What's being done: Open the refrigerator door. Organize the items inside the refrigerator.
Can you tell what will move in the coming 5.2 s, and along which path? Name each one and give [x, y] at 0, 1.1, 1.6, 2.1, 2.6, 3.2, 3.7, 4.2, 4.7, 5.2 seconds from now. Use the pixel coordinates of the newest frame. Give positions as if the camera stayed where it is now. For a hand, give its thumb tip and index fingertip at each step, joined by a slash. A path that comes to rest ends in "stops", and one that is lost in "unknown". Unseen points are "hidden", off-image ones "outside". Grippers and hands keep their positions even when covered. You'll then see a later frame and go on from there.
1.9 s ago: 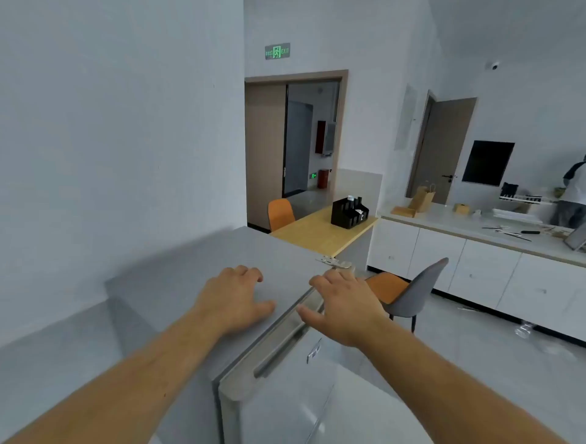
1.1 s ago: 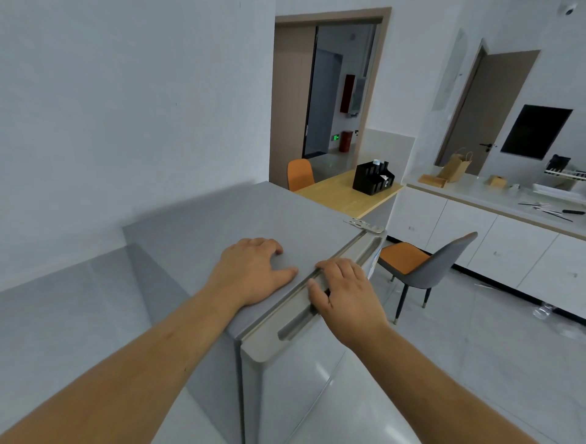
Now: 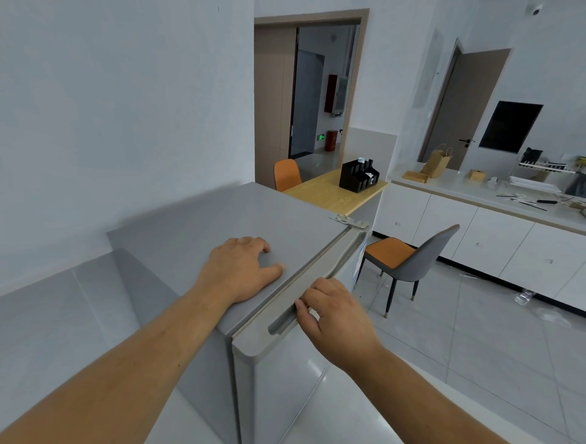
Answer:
mini refrigerator door: [295, 352] [313, 359] [309, 363] [337, 358] [367, 355] [396, 353] [412, 353] [413, 346] [421, 326] [421, 326]
left hand: [283, 263]/[269, 249] [283, 262]/[269, 249] [283, 263]/[269, 250] [299, 264]/[274, 253] [302, 269]/[288, 255] [303, 268]/[287, 254] [301, 269]/[286, 255] [301, 271]/[285, 256] [340, 331]/[330, 303] [327, 362]/[303, 339]
right hand: [298, 300]/[303, 311] [314, 297]/[317, 291] [302, 294]/[321, 279] [344, 309]/[351, 288] [388, 321]/[397, 302] [437, 319]/[440, 293] [474, 321]/[485, 298] [479, 319]/[488, 294] [437, 330]/[435, 302] [345, 352]/[348, 339]

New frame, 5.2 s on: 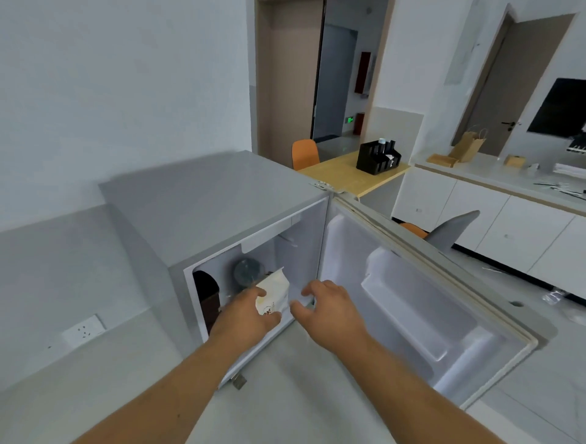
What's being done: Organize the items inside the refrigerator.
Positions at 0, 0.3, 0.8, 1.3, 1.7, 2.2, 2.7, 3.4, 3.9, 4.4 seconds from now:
white bread bag with yellow label: [273, 293] [265, 294] [263, 295] [263, 295] [265, 294] [272, 286] [276, 279] [277, 271] [276, 267] [276, 266]
clear plastic cup: [247, 272] [247, 272] [247, 272] [247, 272] [247, 272] [247, 272] [247, 272] [247, 272] [247, 272] [233, 275]
left hand: [281, 313]/[265, 292] [264, 308]/[245, 295] [268, 303]/[246, 292] [266, 296]/[245, 289] [267, 299]/[250, 290] [274, 294]/[261, 289] [274, 287]/[265, 284] [288, 284]/[275, 278] [276, 289]/[273, 284] [241, 306]/[237, 300]
right hand: [292, 301]/[302, 293] [272, 285]/[279, 291] [258, 280]/[264, 293] [260, 281]/[261, 289] [264, 279]/[266, 289] [270, 276]/[275, 280] [280, 263]/[280, 264] [284, 258]/[283, 257] [286, 262]/[288, 257] [240, 282]/[251, 291]

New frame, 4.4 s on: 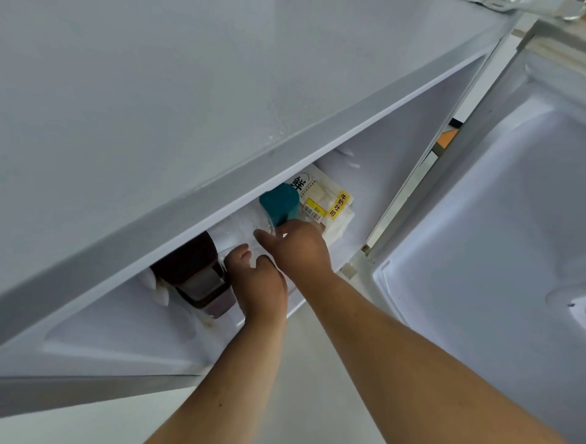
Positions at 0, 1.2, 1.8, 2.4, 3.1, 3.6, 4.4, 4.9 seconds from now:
clear plastic cup: [243, 231] [299, 264] [278, 264] [283, 262] [298, 260] stops
clear plastic cup: [242, 266] [242, 266] [242, 266] [242, 266] [234, 258] [284, 253] [297, 257] [295, 266]
left hand: [259, 265]/[252, 252] [291, 273]/[280, 268] [271, 284]/[283, 285] [278, 289]/[286, 276] [250, 297]/[258, 296] [283, 269]/[286, 267] [277, 264]/[280, 263] [199, 264]/[244, 270]
right hand: [257, 228]/[275, 242] [321, 275]/[318, 283] [288, 253]/[293, 244] [296, 273]/[294, 254] [229, 271]/[264, 247] [288, 268]/[298, 228] [303, 267]/[307, 231] [207, 224]/[225, 242]

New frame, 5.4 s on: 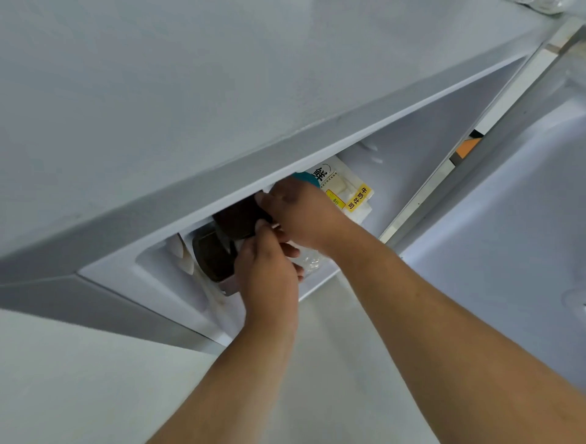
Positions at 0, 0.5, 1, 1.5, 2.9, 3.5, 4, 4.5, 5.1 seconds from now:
dark brown container: [244, 220] [268, 227] [260, 237] [257, 236] [272, 230] stops
dark brown container: [215, 257] [215, 257] [215, 257] [215, 257] [223, 250] [234, 242] [240, 251] stops
left hand: [260, 224]/[287, 235] [285, 266]/[280, 262] [286, 275]/[260, 258] [281, 282]/[258, 262] [257, 285]/[238, 277] [232, 273]/[234, 261] [297, 299]/[297, 296] [304, 272]/[302, 270] [308, 260]/[309, 261]
right hand: [259, 192]/[272, 212] [284, 209]/[294, 229] [278, 227]/[289, 228] [274, 268]/[257, 243] [229, 283]/[214, 253] [249, 268]/[234, 249] [336, 315]/[334, 293] [335, 260]/[349, 250] [335, 251]/[339, 255]

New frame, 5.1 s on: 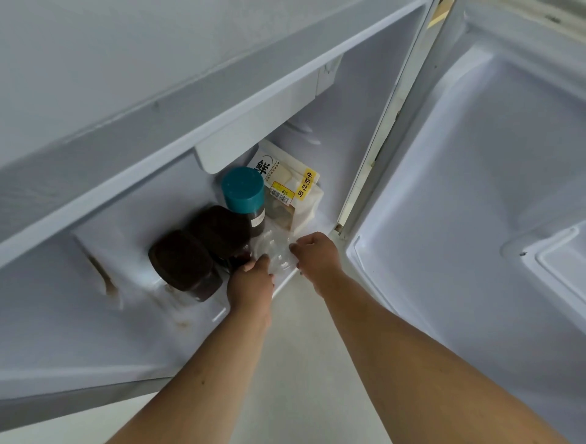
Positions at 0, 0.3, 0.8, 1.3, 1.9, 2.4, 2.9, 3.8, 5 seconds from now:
clear plastic cup: [276, 252] [293, 281] [312, 323] [312, 332] [294, 343] [282, 338] [291, 392] outside [110, 423]
clear plastic cup: [381, 322] [381, 322] [381, 322] [374, 314] [335, 338] [325, 339] [362, 374] [224, 436] [150, 426]
left hand: [266, 259]/[269, 260] [287, 269]/[272, 278] [318, 314]/[314, 313] [315, 320]/[311, 320] [299, 330]/[295, 327] [286, 326]/[281, 325] [295, 374]/[289, 367] outside/[145, 433] [111, 415]/[106, 399]
right hand: [294, 244]/[299, 247] [311, 280]/[310, 271] [338, 319]/[330, 314] [363, 343]/[365, 313] [318, 366]/[335, 312] [316, 336]/[348, 312] [345, 381]/[369, 335] outside/[220, 400] outside/[156, 398]

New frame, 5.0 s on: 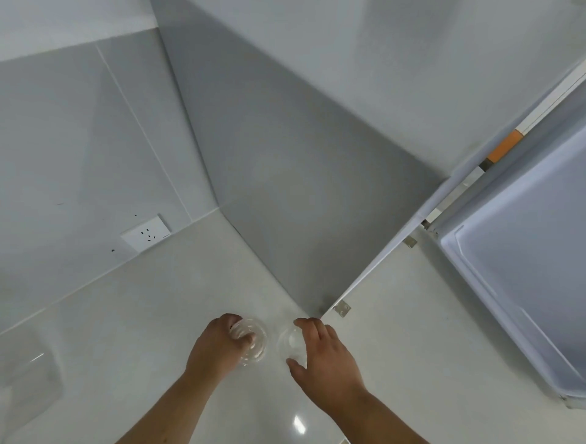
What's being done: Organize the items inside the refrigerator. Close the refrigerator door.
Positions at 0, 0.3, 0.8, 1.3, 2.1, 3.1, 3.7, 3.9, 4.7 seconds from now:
mini refrigerator door: [531, 247] [531, 247] [531, 247] [531, 247] [531, 247] [524, 245] [515, 249] [518, 250] [449, 240]
clear plastic cup: [249, 341] [249, 342] [256, 351] hidden hidden hidden hidden hidden hidden
left hand: [251, 335]/[242, 323] [250, 336]/[239, 319] [263, 317]/[249, 298] [366, 339]/[339, 314] outside outside/[575, 27] [580, 71]/[543, 44] [575, 73]/[544, 43] [575, 66]/[539, 44]
right hand: [289, 359]/[296, 324] [290, 361]/[295, 326] [311, 363]/[321, 323] [409, 356]/[414, 302] outside outside outside outside outside

